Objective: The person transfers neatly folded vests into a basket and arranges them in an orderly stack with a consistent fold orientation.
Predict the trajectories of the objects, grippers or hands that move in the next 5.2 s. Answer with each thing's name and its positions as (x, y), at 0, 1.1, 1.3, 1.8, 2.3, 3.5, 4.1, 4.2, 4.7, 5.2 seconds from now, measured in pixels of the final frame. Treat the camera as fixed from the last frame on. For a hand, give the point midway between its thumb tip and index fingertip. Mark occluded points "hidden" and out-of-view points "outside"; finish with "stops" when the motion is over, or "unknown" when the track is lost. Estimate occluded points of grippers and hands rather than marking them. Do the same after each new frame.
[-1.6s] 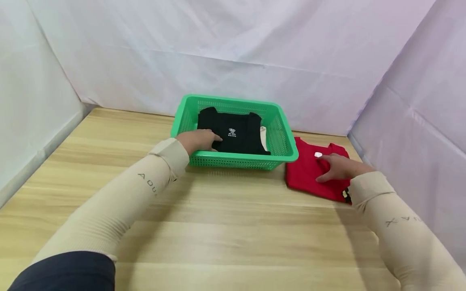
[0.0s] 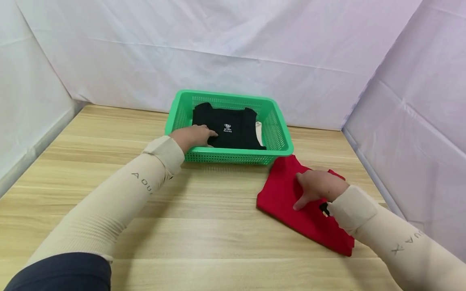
folded red vest: (304, 204) (287, 222) (278, 222) (264, 220) (249, 218) (230, 214) stops
left hand: (214, 142) (215, 142) (214, 142) (214, 142) (215, 142) (214, 142) (223, 128) (227, 143) (216, 189) (212, 188)
right hand: (299, 197) (281, 226) (271, 225) (256, 223) (242, 221) (221, 215) (223, 216) (225, 217) (247, 197) (252, 187)

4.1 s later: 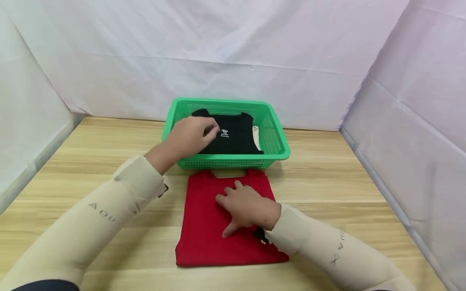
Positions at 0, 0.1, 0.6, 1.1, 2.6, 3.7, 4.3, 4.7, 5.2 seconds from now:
folded red vest: (229, 220) (230, 220) (232, 220) (231, 221) (227, 223) (225, 229) stops
left hand: (218, 134) (223, 148) (214, 194) (210, 194) (201, 191) (198, 194) (191, 196) stops
right hand: (221, 222) (224, 222) (245, 201) (250, 191) (252, 182) (254, 193) (254, 194) stops

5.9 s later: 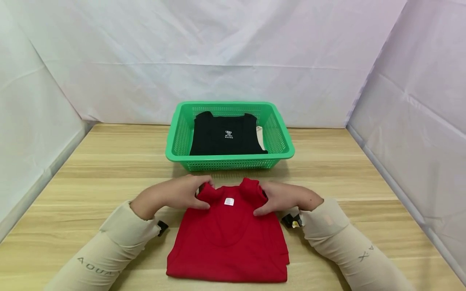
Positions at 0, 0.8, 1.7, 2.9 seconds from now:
folded red vest: (228, 232) (228, 235) (227, 227) (233, 199)
left hand: (210, 202) (201, 214) (199, 218) (212, 192)
right hand: (252, 209) (254, 216) (253, 216) (257, 189)

